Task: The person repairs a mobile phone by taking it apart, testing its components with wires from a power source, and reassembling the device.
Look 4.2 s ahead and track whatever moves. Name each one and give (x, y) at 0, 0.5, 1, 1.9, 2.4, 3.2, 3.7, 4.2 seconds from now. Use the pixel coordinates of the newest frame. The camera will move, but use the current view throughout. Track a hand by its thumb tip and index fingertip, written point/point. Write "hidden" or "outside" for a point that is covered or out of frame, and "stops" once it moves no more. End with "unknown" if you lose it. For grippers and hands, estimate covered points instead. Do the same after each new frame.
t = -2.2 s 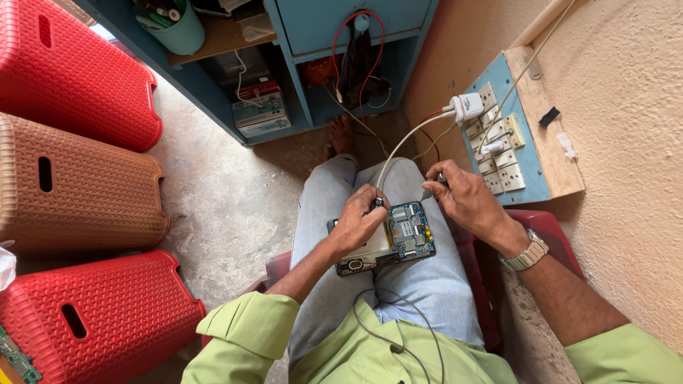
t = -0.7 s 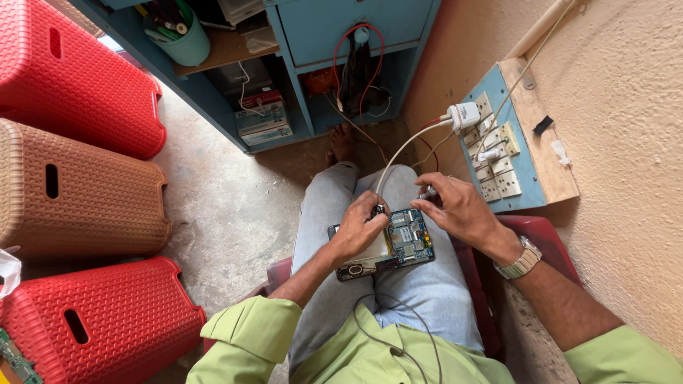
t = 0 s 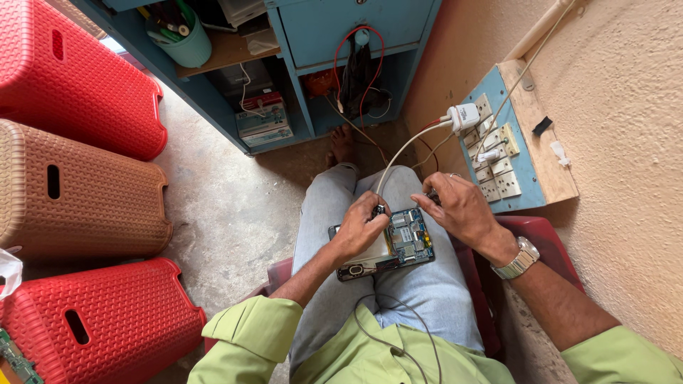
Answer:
right hand: (414, 198)/(431, 189) (422, 201)/(428, 184) (431, 204)/(424, 184) (418, 200)/(429, 187) (428, 198)/(418, 191) stops

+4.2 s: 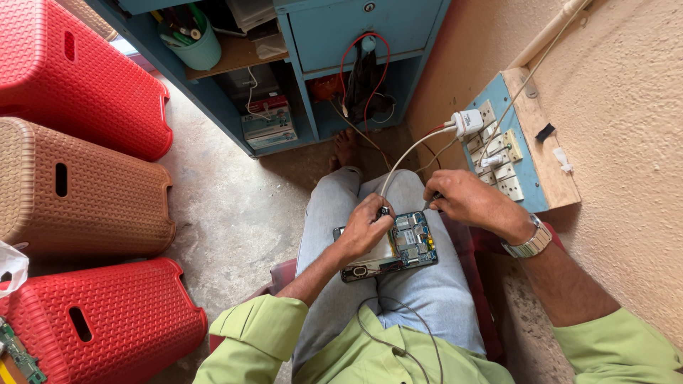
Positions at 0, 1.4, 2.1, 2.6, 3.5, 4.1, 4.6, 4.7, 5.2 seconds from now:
right hand: (430, 206)/(428, 199) (431, 207)/(427, 197) (431, 209)/(423, 193) (418, 206)/(421, 182) (423, 209)/(424, 194) (426, 211)/(422, 198) (422, 208)/(425, 190) (422, 209)/(426, 190) (421, 208)/(420, 185)

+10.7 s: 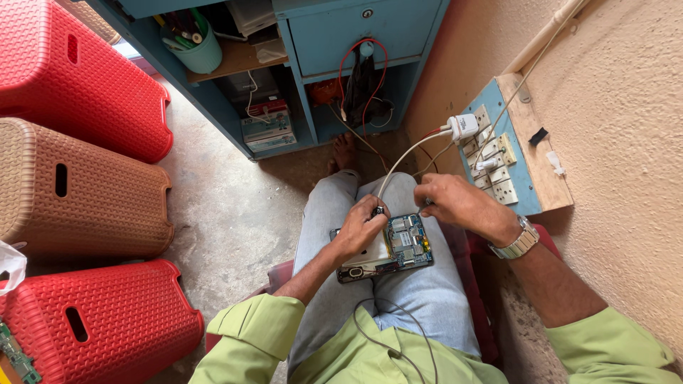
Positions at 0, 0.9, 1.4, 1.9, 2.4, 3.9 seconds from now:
small screwdriver: (427, 203) (424, 204) (427, 199) (427, 201) (427, 202) (391, 215)
right hand: (420, 215)/(420, 199) (423, 212)/(420, 197) (416, 211)/(419, 189) (417, 211)/(417, 188) (418, 212)/(418, 192) (391, 216)/(397, 208)

